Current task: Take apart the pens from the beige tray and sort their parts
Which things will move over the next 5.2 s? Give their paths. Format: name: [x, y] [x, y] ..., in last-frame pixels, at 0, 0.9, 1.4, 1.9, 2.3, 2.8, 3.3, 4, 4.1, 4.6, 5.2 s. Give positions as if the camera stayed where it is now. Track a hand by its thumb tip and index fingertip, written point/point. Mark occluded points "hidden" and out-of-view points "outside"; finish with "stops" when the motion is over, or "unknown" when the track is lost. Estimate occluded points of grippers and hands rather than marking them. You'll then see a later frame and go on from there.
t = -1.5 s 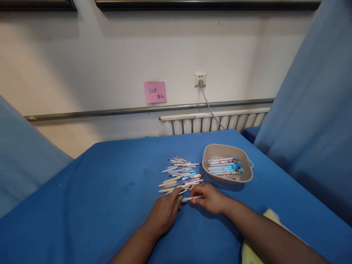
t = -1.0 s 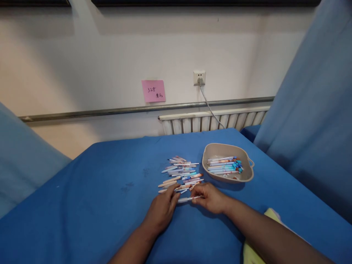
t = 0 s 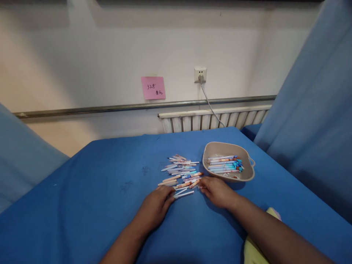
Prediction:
translucent pale pen with pink patterned end: [184, 194] [187, 200] [183, 194] [178, 187] [177, 188] hidden hidden hidden hidden hidden hidden
translucent white pen with pink patterned end: hidden hidden hidden hidden hidden hidden hidden [221, 157] [217, 153] [181, 203] [181, 196]
left hand: [175, 197]/[178, 194] [170, 208]/[174, 203] [180, 201]/[184, 184] [176, 187]/[181, 176] [174, 198]/[172, 179] [174, 192]/[173, 175] [176, 191]/[183, 179] [165, 184]/[166, 172] [164, 186]/[165, 173] [180, 207]/[180, 208] [175, 199]/[178, 196]
right hand: [202, 190]/[200, 190] [197, 196]/[196, 196] [186, 197]/[180, 180] [182, 185]/[177, 173] [182, 189]/[176, 181] [181, 186]/[178, 179] [227, 174]/[225, 169] [228, 164]/[229, 162] [221, 163]/[221, 164] [187, 203]/[188, 206] [188, 198]/[189, 200]

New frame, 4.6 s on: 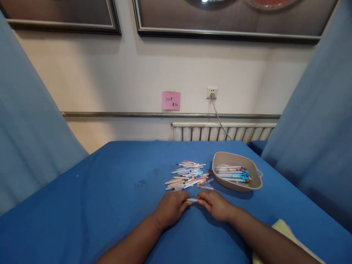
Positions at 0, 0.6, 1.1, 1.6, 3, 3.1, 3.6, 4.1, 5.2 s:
translucent white pen with pink patterned end: [193, 200] [193, 192] [199, 193] [194, 192] [196, 192] [196, 192] [197, 185] [200, 190] [205, 185]
left hand: [193, 202]/[191, 205] [187, 195]/[190, 193] [192, 201]/[194, 183] [190, 197]/[193, 186] [189, 193]/[192, 185] [190, 198]/[192, 187] [184, 194]/[188, 193] [185, 194]/[188, 191] [192, 197]/[196, 196]
right hand: [198, 201]/[198, 206] [199, 196]/[199, 198] [201, 196]/[201, 199] [200, 198]/[201, 201] [202, 196]/[202, 198] [202, 195]/[202, 197] [210, 188]/[208, 189] [205, 195]/[203, 195] [240, 185]/[238, 182]

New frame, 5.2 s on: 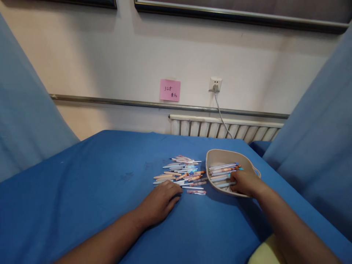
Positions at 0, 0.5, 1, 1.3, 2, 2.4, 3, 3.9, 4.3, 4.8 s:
light blue pen with turquoise end: hidden [205, 169] [190, 198] [188, 198] [186, 199] [182, 196] [184, 197] [198, 200] stops
left hand: [179, 198]/[184, 197] [178, 193]/[184, 180] [183, 201]/[183, 201] [183, 200]/[183, 201] [179, 197]/[183, 183] [171, 190]/[176, 187] [173, 197]/[176, 193] [192, 214]/[201, 202] [195, 213]/[199, 198] [197, 215]/[200, 212]
right hand: [235, 188]/[234, 184] [216, 177]/[215, 182] [198, 201]/[201, 206] [197, 203]/[195, 203] [196, 203]/[194, 203] [196, 200]/[194, 199] [192, 200]/[190, 197] [214, 195]/[208, 190] [208, 196]/[205, 192] [229, 171]/[228, 174]

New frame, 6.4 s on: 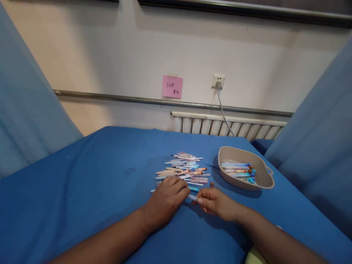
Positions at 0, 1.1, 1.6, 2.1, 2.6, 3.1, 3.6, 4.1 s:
pale blue pen with brown top: [193, 198] [189, 198] [188, 198] [187, 194] [189, 193] [197, 194] stops
left hand: [189, 197]/[190, 195] [186, 202]/[181, 204] [185, 195]/[188, 186] [177, 195]/[179, 193] [172, 190]/[173, 190] [165, 197]/[169, 193] [170, 194]/[172, 192] [181, 193]/[182, 195]
right hand: [196, 198]/[199, 207] [198, 203]/[197, 204] [200, 203]/[199, 203] [200, 199]/[198, 196] [195, 193]/[193, 195] [208, 197]/[206, 192] [205, 192]/[202, 189] [241, 168]/[240, 165]

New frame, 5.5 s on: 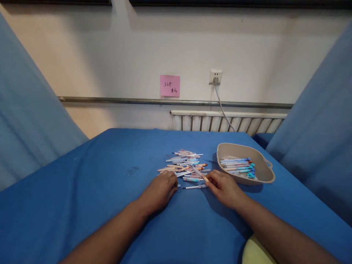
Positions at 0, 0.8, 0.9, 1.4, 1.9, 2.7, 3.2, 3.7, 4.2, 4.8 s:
translucent pen with orange end: [200, 174] [201, 174] [201, 175] [202, 175] [195, 188] [194, 188] [195, 185] [195, 189] [195, 190] [199, 187]
left hand: [177, 187]/[177, 188] [178, 185]/[178, 189] [179, 185]/[180, 189] [178, 185]/[179, 186] [184, 187]/[187, 188] [191, 191]/[189, 189] [178, 183]/[176, 187] [174, 192]/[173, 189] [178, 196]/[177, 197] [179, 193]/[178, 195]
right hand: [207, 182]/[207, 184] [206, 182]/[207, 185] [206, 181]/[208, 185] [206, 182]/[207, 185] [203, 192]/[203, 194] [202, 192]/[199, 194] [205, 188]/[204, 190] [204, 193]/[201, 193] [205, 190]/[203, 191] [224, 167]/[221, 167]

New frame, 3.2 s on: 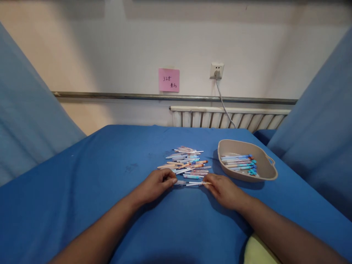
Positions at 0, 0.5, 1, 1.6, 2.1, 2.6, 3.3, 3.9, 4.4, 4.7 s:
pale lavender-blue pen: hidden hidden hidden hidden hidden [219, 156] [196, 189] [199, 192] [196, 190] [194, 190]
left hand: [178, 180]/[175, 185] [174, 190]/[173, 187] [177, 193]/[177, 195] [179, 191]/[178, 193] [194, 204]/[192, 205] [187, 190]/[188, 188] [186, 189]/[188, 185] [191, 193]/[187, 192] [189, 194]/[190, 194] [192, 193]/[191, 195]
right hand: [206, 186]/[204, 187] [205, 190]/[202, 190] [206, 188]/[203, 188] [225, 164]/[222, 164] [249, 172]/[245, 170] [230, 166]/[229, 170] [205, 195]/[211, 201] [207, 193]/[207, 195] [202, 194]/[198, 195] [203, 191]/[200, 193]

